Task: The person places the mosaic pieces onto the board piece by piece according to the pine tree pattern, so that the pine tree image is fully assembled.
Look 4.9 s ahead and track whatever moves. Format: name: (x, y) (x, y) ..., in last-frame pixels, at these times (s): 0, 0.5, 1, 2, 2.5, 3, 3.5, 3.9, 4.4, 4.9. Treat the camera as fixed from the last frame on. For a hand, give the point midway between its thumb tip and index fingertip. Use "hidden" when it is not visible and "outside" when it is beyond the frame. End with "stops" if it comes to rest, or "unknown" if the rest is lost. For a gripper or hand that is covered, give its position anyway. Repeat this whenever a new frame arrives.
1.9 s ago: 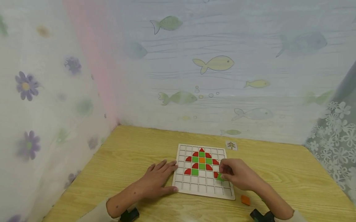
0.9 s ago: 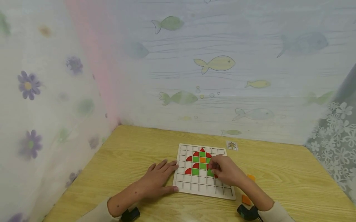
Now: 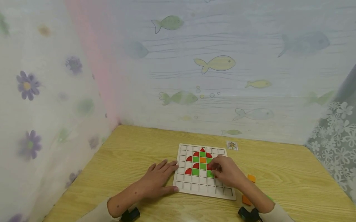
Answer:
orange square mosaic tile: (246, 200) (246, 200) (246, 200) (245, 198) (244, 198) (239, 196) (232, 188) (223, 182) (214, 175) (206, 171)
right hand: (209, 170) (220, 175) (235, 187) (240, 201) (239, 201) (236, 193) (227, 186) (220, 179) (211, 173) (203, 169)

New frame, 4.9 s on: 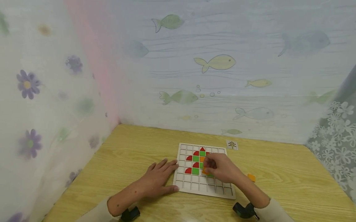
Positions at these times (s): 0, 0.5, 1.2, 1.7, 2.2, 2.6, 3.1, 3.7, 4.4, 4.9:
right hand: (203, 169) (201, 168) (201, 170) (205, 170) (219, 172) (231, 176) (244, 177) (247, 178) (249, 178) (259, 192)

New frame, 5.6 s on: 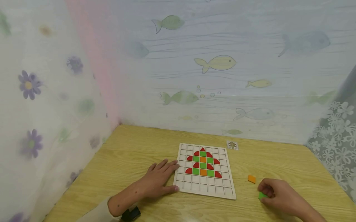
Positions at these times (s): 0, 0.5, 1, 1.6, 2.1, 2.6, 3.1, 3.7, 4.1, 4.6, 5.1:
green square mosaic tile: (263, 196) (259, 196) (251, 195) (232, 186) (218, 182) (208, 179) (204, 178) stops
right hand: (257, 195) (252, 196) (244, 196) (226, 186) (212, 183) (201, 181) (199, 179) (199, 179) (200, 181) (210, 178) (231, 177)

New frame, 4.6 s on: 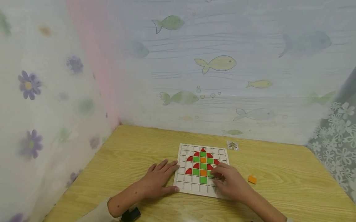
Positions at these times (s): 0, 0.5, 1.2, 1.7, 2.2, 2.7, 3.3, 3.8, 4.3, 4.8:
orange square mosaic tile: (253, 179) (253, 179) (253, 179) (253, 180) (252, 181) (250, 181) (246, 179) (239, 179) (229, 177) (216, 181)
right hand: (210, 179) (232, 177) (246, 177) (248, 180) (247, 181) (245, 180) (241, 179) (235, 177) (227, 175) (214, 178)

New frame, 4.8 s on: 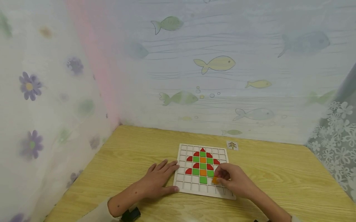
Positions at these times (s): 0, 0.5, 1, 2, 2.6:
orange square mosaic tile: (215, 181) (205, 184) (203, 187) stops
right hand: (214, 178) (204, 181) (201, 184) (201, 187) (208, 183)

